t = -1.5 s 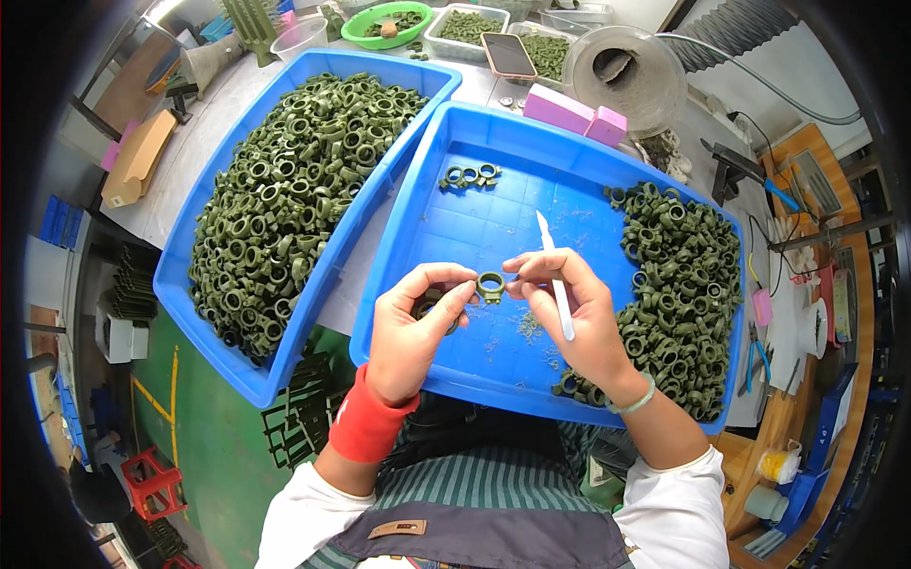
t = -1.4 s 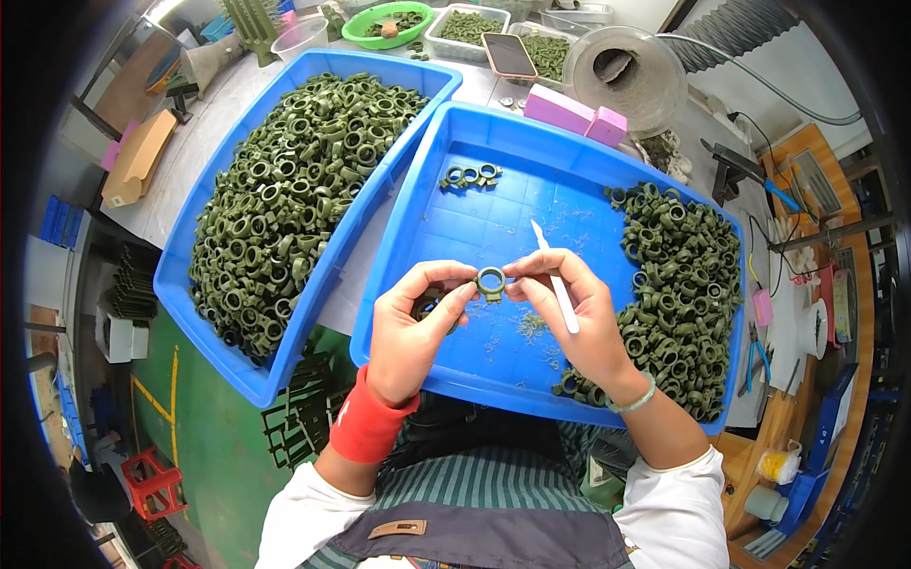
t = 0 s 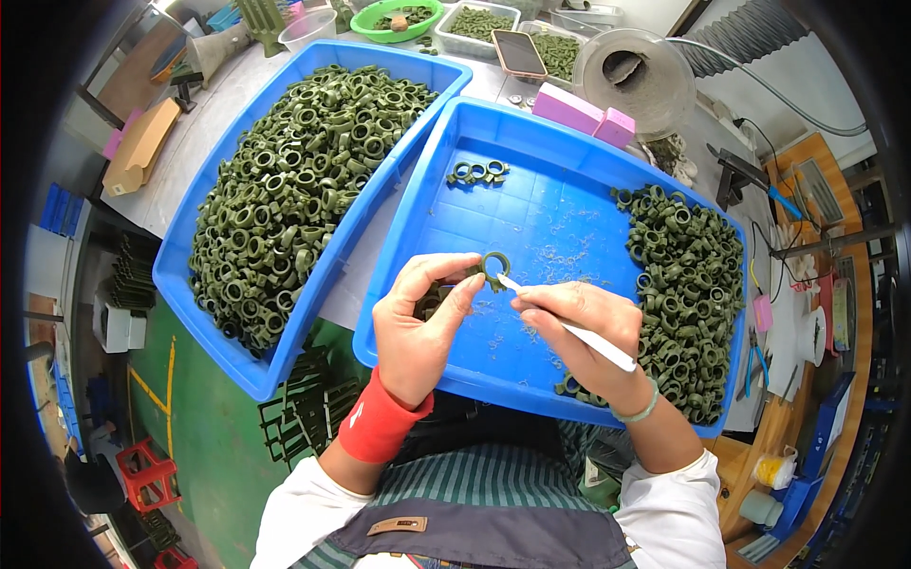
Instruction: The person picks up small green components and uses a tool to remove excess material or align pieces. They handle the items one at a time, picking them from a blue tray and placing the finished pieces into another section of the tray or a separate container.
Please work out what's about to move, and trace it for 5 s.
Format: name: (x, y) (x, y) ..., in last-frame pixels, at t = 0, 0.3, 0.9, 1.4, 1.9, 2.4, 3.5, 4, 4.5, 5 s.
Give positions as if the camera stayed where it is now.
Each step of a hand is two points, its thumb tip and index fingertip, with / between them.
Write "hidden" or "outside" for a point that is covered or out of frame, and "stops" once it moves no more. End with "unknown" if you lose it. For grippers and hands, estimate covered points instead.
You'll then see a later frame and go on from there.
metal scalpel: (567, 324) (562, 322) (512, 186) (535, 274) (563, 276) (559, 277) (563, 285) (552, 294) (505, 182) (520, 203)
handful of green plastic rings: (431, 300) (441, 302) (416, 304) (463, 322) (473, 327) (448, 301) (440, 303) (433, 299) hidden hidden
green plastic ring: (494, 267) (498, 266) (437, 279) hidden hidden hidden hidden hidden hidden hidden
green plastic ring: (497, 169) (497, 169) (495, 172) (495, 277) (511, 290) (513, 285) (506, 289) (494, 290) hidden hidden
green plastic ring: (478, 172) (478, 172) (478, 172) (478, 172) (478, 172) (478, 172) (478, 172) (478, 172) (481, 176) (496, 219)
left hand: (478, 285)/(476, 260) (482, 288)/(480, 265) (412, 256)/(437, 245) (475, 275)/(491, 268) (493, 289)/(507, 280) (492, 298)/(489, 287) (486, 296)/(485, 286) (478, 293)/(479, 282) (245, 222)/(233, 202) (413, 265)/(418, 240)
right hand: (523, 316)/(526, 292) (516, 313)/(518, 282) (495, 187)/(500, 167) (488, 296)/(513, 270) (526, 290)/(539, 277) (522, 291)/(530, 271) (526, 294)/(519, 267) (517, 300)/(511, 283) (483, 191)/(483, 179) (493, 215)/(494, 202)

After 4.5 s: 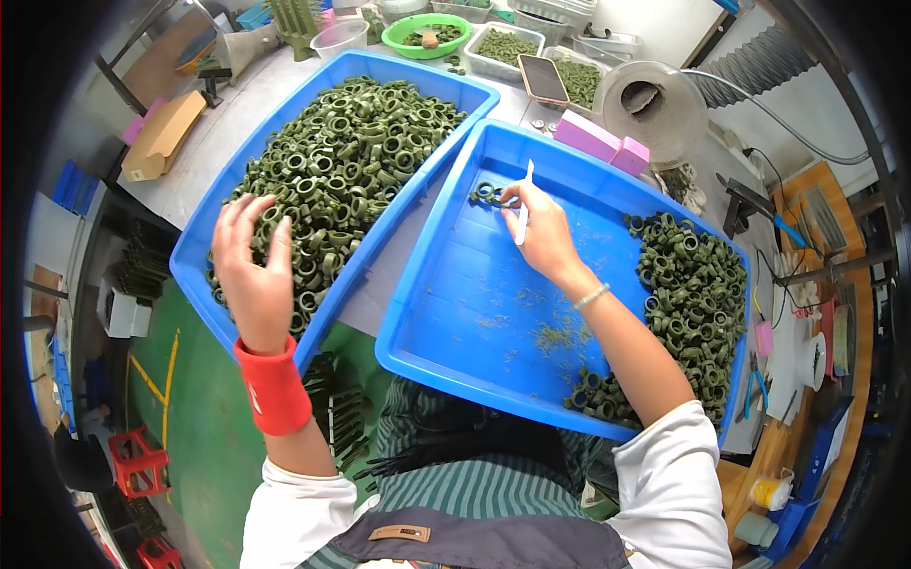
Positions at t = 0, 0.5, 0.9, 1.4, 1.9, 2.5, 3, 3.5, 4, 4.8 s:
metal scalpel: (525, 205) (539, 226) (536, 266) (545, 297) (565, 314) (563, 318) (574, 326) (567, 325) (566, 324) (576, 323)
green plastic ring: (504, 198) (516, 239) (492, 296) (498, 310) (514, 307) (515, 310) (514, 326) (507, 321) (519, 314) (513, 321)
left hand: (278, 221)/(268, 200) (440, 277)/(446, 253) (460, 268)/(452, 227) (486, 297)/(486, 263) (499, 308)/(504, 280) (506, 319)/(504, 297) (507, 321)/(503, 311) (494, 312)/(494, 300) (505, 325)/(507, 308) (494, 327)/(499, 308)
right hand: (504, 211)/(505, 200) (513, 235)/(515, 223) (512, 281)/(516, 262) (509, 329)/(517, 300) (524, 327)/(527, 302) (529, 319)/(520, 305) (539, 313)/(517, 317) (534, 318)/(515, 310) (527, 321)/(521, 305) (539, 317)/(524, 309)

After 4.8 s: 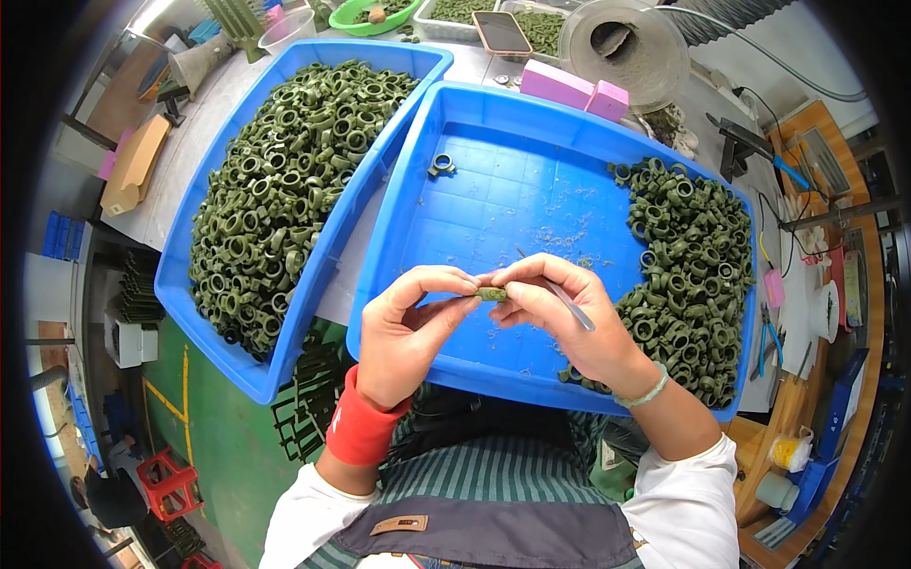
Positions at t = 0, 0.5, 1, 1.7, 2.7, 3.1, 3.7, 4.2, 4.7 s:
metal scalpel: (558, 292) (550, 285) (552, 289) (551, 301) (542, 288) (535, 296) stops
green plastic ring: (491, 294) (495, 305) (493, 309) (486, 309) (488, 294) (487, 303) (477, 316) (486, 308) (484, 311)
left hand: (467, 304)/(468, 284) (469, 313)/(483, 301) (465, 317)/(471, 301) (463, 312)/(466, 292) (466, 310)/(468, 293) (471, 319)/(474, 297) (465, 317)/(470, 302) (471, 326)/(469, 296) (472, 315)/(466, 297)
right hand: (515, 289)/(498, 282) (507, 303)/(506, 292) (516, 307)/(504, 293) (507, 310)/(494, 297) (498, 312)/(494, 285) (497, 315)/(489, 293) (494, 319)/(484, 301) (497, 306)/(489, 297) (499, 302)/(489, 300)

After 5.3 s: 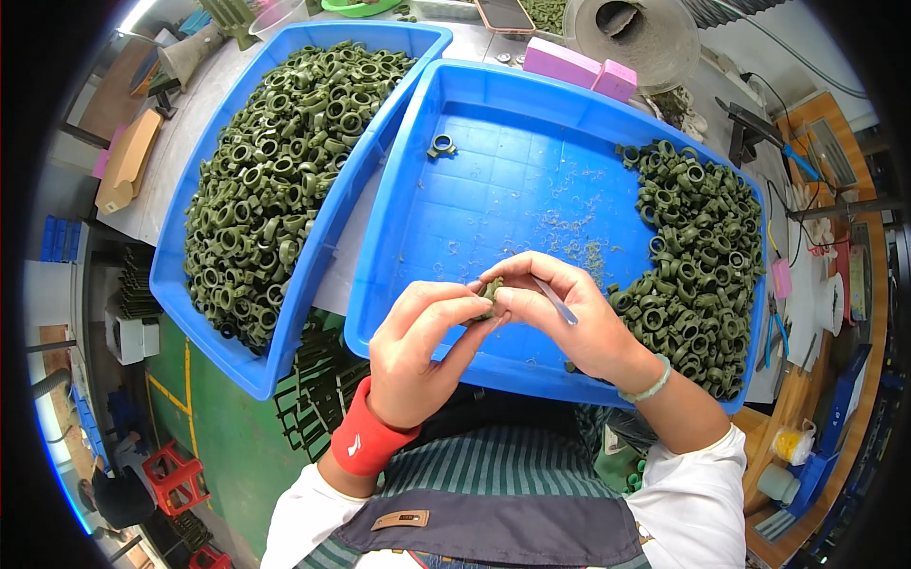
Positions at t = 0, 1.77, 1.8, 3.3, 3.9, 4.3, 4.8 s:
metal scalpel: (545, 290) (561, 288) (562, 287) (465, 147) (587, 272) (594, 282) (581, 281)
green plastic ring: (488, 297) (489, 298) (489, 298) (396, 298) (449, 283) (465, 288) (472, 295)
green plastic ring: (441, 145) (441, 145) (441, 145) (436, 155) (508, 268) (538, 281) (539, 279)
left hand: (483, 321)/(483, 301) (461, 301)/(463, 282) (460, 297)/(463, 280) (389, 265)/(408, 247) (486, 262)/(497, 259) (506, 276)/(508, 265) (517, 295)/(510, 270)
right hand: (504, 295)/(484, 282) (516, 285)/(496, 277) (516, 285)/(496, 277) (462, 168)/(456, 160) (533, 300)/(569, 278) (547, 291)/(574, 289) (537, 297)/(545, 271)

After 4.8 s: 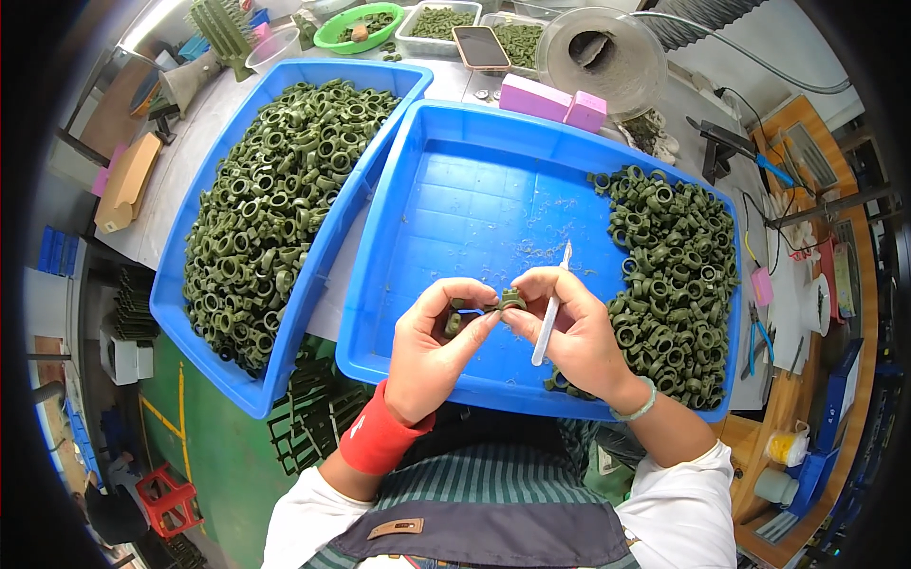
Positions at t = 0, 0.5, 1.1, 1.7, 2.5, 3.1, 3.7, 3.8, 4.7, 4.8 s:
metal scalpel: (554, 303) (616, 290) (625, 317) (662, 282) (619, 299) (631, 330) (634, 316) (608, 301) stops
green plastic ring: (510, 302) (527, 312) hidden hidden hidden hidden hidden hidden hidden hidden
green plastic ring: hidden hidden (590, 325) (556, 309) (545, 349) (546, 318) (553, 293) (555, 293) (561, 302) (558, 304)
left hand: (495, 318)/(488, 296) (491, 306)/(506, 286) (553, 318)/(561, 309) (543, 320)/(545, 305) (541, 328)/(557, 323) (532, 307)/(538, 293) (534, 299)/(534, 283) (536, 304)/(536, 287) (537, 318)/(542, 301) (535, 320)/(539, 302)
right hand: (514, 319)/(521, 295) (611, 305)/(603, 301) (601, 320)/(608, 316) (667, 254)/(616, 255) (602, 312)/(584, 316) (587, 331)/(589, 324) (597, 288)/(587, 262) (571, 308)/(566, 282) (579, 307)/(562, 292) (582, 306)/(563, 292)

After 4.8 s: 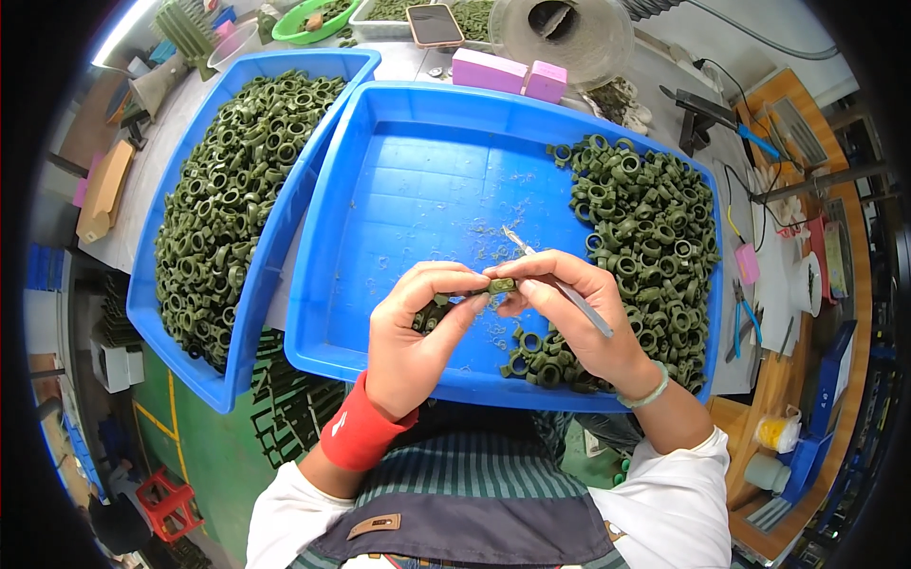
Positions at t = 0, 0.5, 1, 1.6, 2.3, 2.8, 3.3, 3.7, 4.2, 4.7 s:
metal scalpel: (558, 282) (556, 276) (559, 278) (565, 273) (558, 275) (563, 274) (583, 266) (555, 272) (550, 275) (559, 288)
green plastic ring: (500, 286) (504, 299) (501, 299) (494, 288) (458, 324) hidden hidden hidden hidden hidden
green plastic ring: hidden hidden hidden hidden (544, 302) (503, 292) (497, 292) (504, 289) (502, 291) (464, 291)
left hand: (477, 305)/(478, 284) (483, 310)/(495, 295) (476, 311)/(482, 291) (475, 302)/(474, 279) (456, 281)/(467, 278) (491, 308)/(499, 294) (485, 307)/(495, 290) (485, 302)/(487, 281) (485, 313)/(478, 296) (432, 275)/(465, 267)
right hand: (525, 287)/(503, 273) (522, 303)/(514, 284) (529, 301)/(515, 285) (524, 289)/(520, 265) (549, 294)/(549, 286) (530, 278)/(522, 265) (558, 251)/(525, 237) (525, 288)/(517, 272) (515, 300)/(512, 276) (553, 299)/(548, 293)

